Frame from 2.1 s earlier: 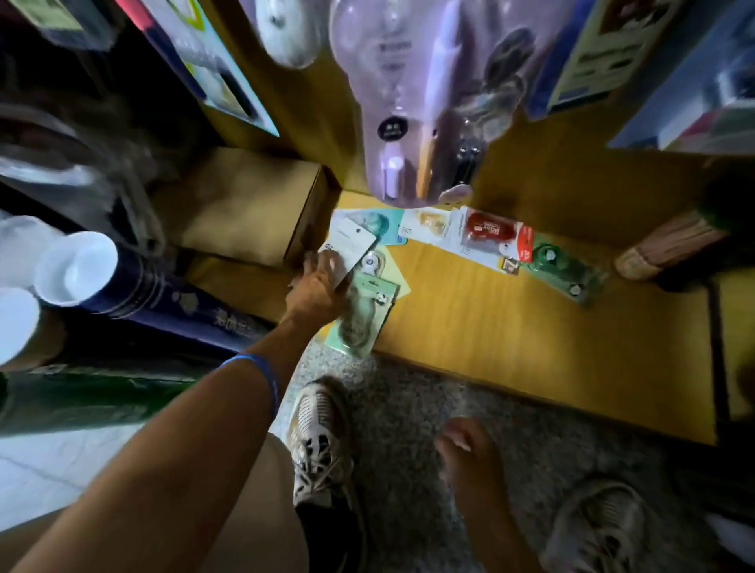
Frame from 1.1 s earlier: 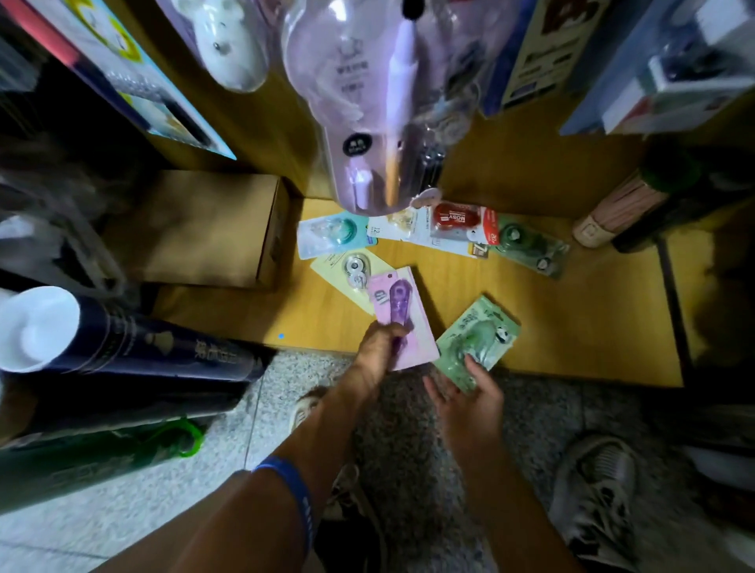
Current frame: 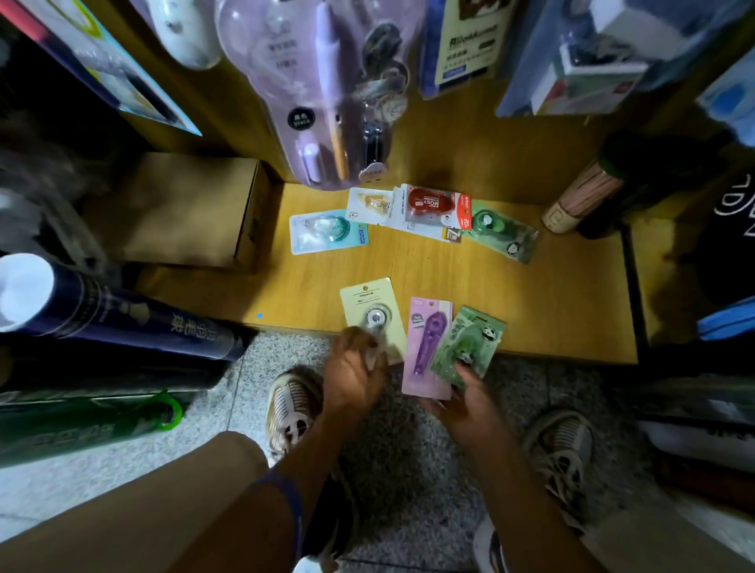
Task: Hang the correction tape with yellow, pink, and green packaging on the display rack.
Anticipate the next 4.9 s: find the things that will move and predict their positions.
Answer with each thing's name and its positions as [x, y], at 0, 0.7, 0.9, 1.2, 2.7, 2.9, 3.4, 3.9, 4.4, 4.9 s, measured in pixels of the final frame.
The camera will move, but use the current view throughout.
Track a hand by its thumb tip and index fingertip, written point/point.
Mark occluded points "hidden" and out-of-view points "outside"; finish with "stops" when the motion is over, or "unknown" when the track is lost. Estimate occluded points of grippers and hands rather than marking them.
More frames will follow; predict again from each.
purple correction tape in pink pack: [428, 346] [464, 337] [514, 346] outside hidden hidden hidden hidden hidden hidden
green panda correction tape pack: [467, 346] [526, 335] [605, 336] outside hidden hidden hidden hidden hidden hidden
correction tape in yellow pack: [373, 320] [410, 327] [439, 343] [607, 532] hidden hidden hidden hidden hidden hidden
left hand: [392, 348]/[378, 337] [425, 400]/[429, 376] [460, 438]/[472, 407] outside unknown
right hand: [447, 362]/[434, 355] [492, 374]/[490, 358] [565, 404]/[573, 366] outside unknown

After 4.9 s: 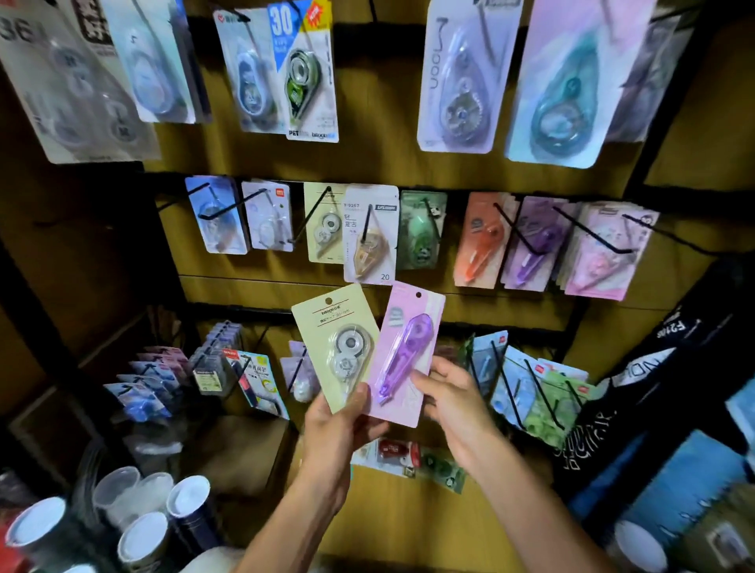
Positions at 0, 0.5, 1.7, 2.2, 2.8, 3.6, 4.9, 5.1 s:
purple correction tape in pink pack: [405, 352] [606, 314] [540, 251] stops
correction tape in yellow pack: [340, 344] [429, 345] [423, 327] [383, 316] [302, 295] [310, 239] hidden hidden
left hand: [369, 386]/[368, 375] [444, 390]/[441, 376] [430, 365]/[427, 351] [368, 388]/[369, 358] [288, 409]/[270, 373] [287, 403]/[276, 371] [387, 528]/[380, 506] [387, 510]/[378, 485]
right hand: [418, 373]/[411, 361] [635, 339]/[631, 325] [537, 322]/[537, 316] [410, 334]/[402, 330] [331, 307]/[325, 313] [328, 261]/[327, 258] [441, 517]/[439, 508] [443, 514]/[444, 504]

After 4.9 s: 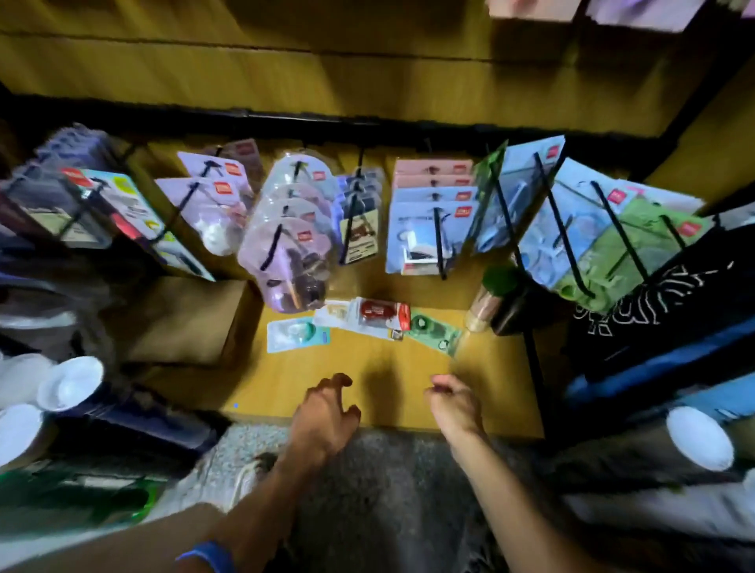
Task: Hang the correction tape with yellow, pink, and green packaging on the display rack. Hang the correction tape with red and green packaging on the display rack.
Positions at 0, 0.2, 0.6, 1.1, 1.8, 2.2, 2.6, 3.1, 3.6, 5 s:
green pack with pale green correction tape: [434, 333] [434, 333] [434, 333] [451, 331] [456, 350] [444, 368] [438, 386] [417, 405] [491, 444] [446, 55]
red correction tape pack: [382, 314] [382, 314] [382, 314] [404, 338] [401, 355] [389, 367] [380, 371] [377, 378] [382, 388] [110, 126]
teal correction tape in white and tan pack: [375, 328] [375, 328] [375, 328] [388, 345] [392, 375] [393, 387] [384, 395] [383, 412] [404, 448] [203, 157]
beige correction tape in white pack: [335, 313] [335, 313] [335, 313] [350, 353] [351, 391] [348, 414] [363, 435] [365, 458] [372, 508] [302, 342]
left hand: [358, 408]/[352, 381] [364, 380]/[355, 352] [368, 338]/[355, 303] [385, 394]/[377, 349] [402, 398]/[384, 369] [388, 395]/[370, 384] [379, 402]/[372, 387] [380, 417]/[366, 395] [397, 453]/[374, 412] [252, 228]/[235, 192]
right hand: [428, 392]/[427, 382] [432, 382]/[434, 370] [437, 376]/[440, 359] [436, 366]/[442, 329] [449, 378]/[458, 346] [442, 382]/[460, 365] [432, 393]/[459, 379] [420, 432]/[430, 392] [499, 371]/[520, 400] [405, 82]/[492, 9]

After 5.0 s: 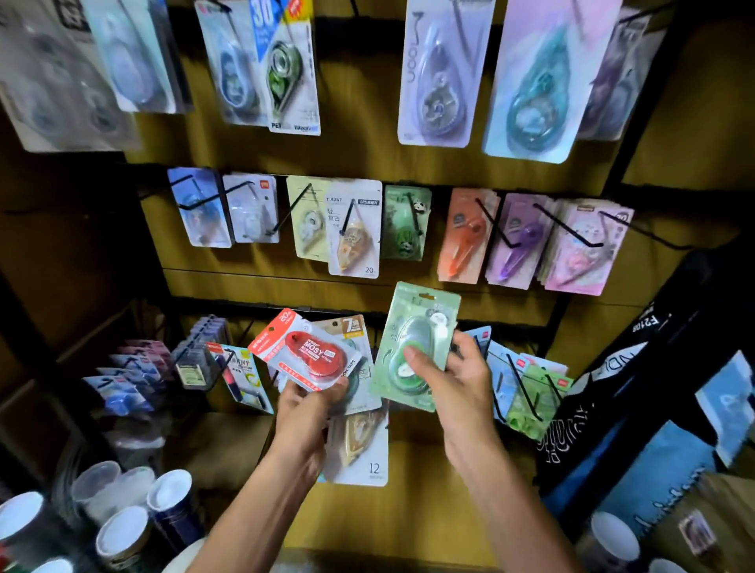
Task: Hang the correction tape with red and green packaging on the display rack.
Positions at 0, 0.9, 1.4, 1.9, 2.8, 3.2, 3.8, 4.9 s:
green pack with pale green correction tape: [414, 346] [417, 288] [411, 237] [405, 227] stops
red correction tape pack: [307, 352] [309, 344] [312, 327] [303, 341] [404, 311] [385, 349] [347, 345] [117, 303]
teal correction tape in white and tan pack: [348, 369] [349, 364] [349, 351] [335, 367] [340, 346] [304, 321] [265, 320] [67, 348]
beige correction tape in white pack: [357, 439] [350, 431] [342, 417] [320, 434] [344, 420] [337, 382] [310, 391] [129, 385]
left hand: [349, 387]/[337, 371] [345, 380]/[333, 363] [343, 367]/[334, 349] [327, 387]/[320, 366] [344, 371]/[331, 351] [310, 339]/[313, 331] [282, 341]/[288, 330] [88, 359]/[84, 354]
right hand: [404, 356]/[425, 333] [411, 289]/[421, 271] [407, 233]/[425, 239] [366, 290]/[384, 279] [394, 323]/[416, 296] [384, 355]/[377, 348] [345, 351]/[343, 338] [125, 320]/[127, 306]

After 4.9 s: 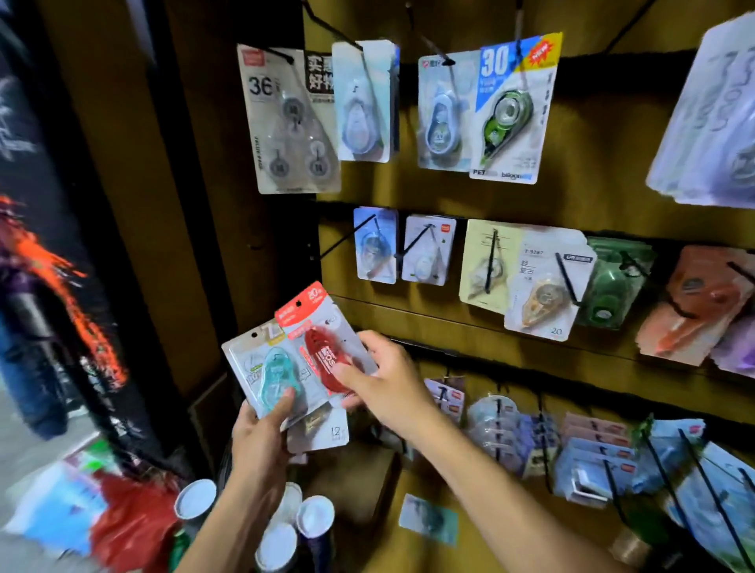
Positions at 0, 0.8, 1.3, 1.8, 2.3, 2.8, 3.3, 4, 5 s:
red correction tape pack: [326, 344] [266, 284] [256, 286] [253, 286] [252, 279] [280, 276] [333, 239] [334, 232] [334, 232]
teal correction tape in white and tan pack: [274, 375] [236, 379] [232, 380] [228, 380] [223, 380] [222, 384] [244, 346] [245, 339] [258, 292]
beige correction tape in white pack: [316, 419] [273, 406] [269, 407] [265, 411] [259, 409] [258, 413] [276, 377] [263, 402] [238, 390]
left hand: [290, 389]/[283, 381] [249, 398]/[244, 383] [246, 397]/[241, 384] [242, 400]/[237, 385] [236, 400]/[231, 386] [236, 403]/[229, 390] [253, 367]/[250, 352] [260, 378]/[261, 360] [243, 388]/[231, 369]
right hand: [332, 362]/[333, 347] [269, 299]/[275, 292] [257, 298]/[263, 296] [253, 295]/[259, 292] [248, 286]/[253, 284] [283, 286]/[286, 296] [325, 256]/[336, 271] [250, 363]/[262, 340] [260, 293]/[268, 283]

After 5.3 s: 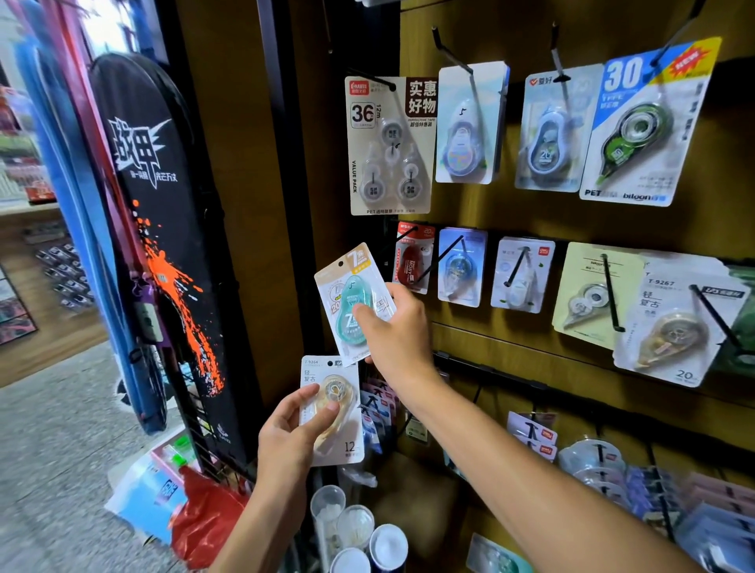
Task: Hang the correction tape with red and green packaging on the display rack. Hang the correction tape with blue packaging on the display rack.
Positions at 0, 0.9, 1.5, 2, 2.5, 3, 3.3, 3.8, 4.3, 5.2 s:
teal correction tape in white and tan pack: [356, 305] [405, 272] [404, 266] [404, 266] [404, 266] [404, 266] [404, 266] [404, 266] [404, 266] hidden
beige correction tape in white pack: [332, 410] [330, 388] [369, 384] [509, 398] outside outside outside [749, 428] [697, 343] hidden
left hand: [338, 408]/[325, 387] [329, 393]/[324, 368] [364, 405]/[359, 370] [478, 424]/[472, 396] [686, 547]/[642, 468] outside outside/[720, 507] [650, 570]/[613, 476] [628, 565]/[592, 479] outside
right hand: [360, 307]/[363, 296] [405, 280]/[419, 281] [388, 358]/[380, 365] [513, 407]/[513, 387] outside outside outside outside [707, 347]/[711, 353] outside

